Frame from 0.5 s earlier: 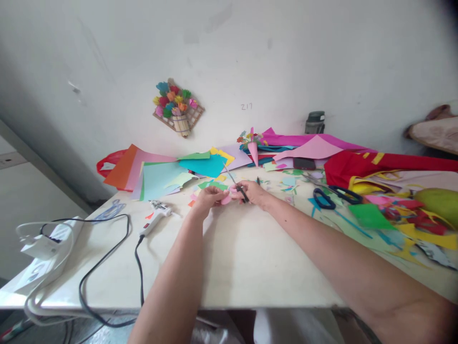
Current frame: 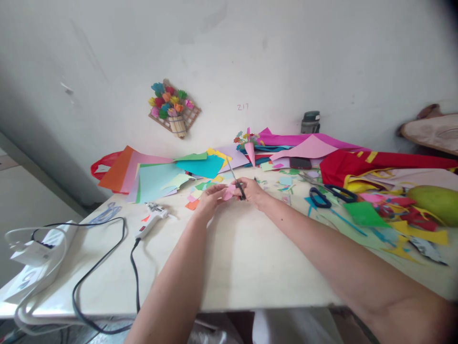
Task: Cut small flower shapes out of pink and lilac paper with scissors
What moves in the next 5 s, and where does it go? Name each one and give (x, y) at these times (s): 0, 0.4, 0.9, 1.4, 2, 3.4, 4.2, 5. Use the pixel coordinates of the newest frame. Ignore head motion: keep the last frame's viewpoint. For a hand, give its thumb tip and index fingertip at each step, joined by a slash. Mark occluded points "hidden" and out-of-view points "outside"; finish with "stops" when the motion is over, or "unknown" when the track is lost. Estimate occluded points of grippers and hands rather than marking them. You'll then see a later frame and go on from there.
small pink paper piece: (229, 193) (233, 190) (228, 191) (230, 192) (233, 193) (216, 187) stops
left hand: (228, 191)/(225, 188) (233, 194)/(231, 190) (229, 189)/(224, 194) (230, 190)/(225, 194) (234, 195)/(228, 199) (218, 182)/(213, 190) stops
right hand: (228, 192)/(232, 185) (231, 186)/(237, 181) (230, 186)/(236, 181) (232, 191)/(234, 182) (233, 192)/(233, 183) (225, 192)/(232, 197) stops

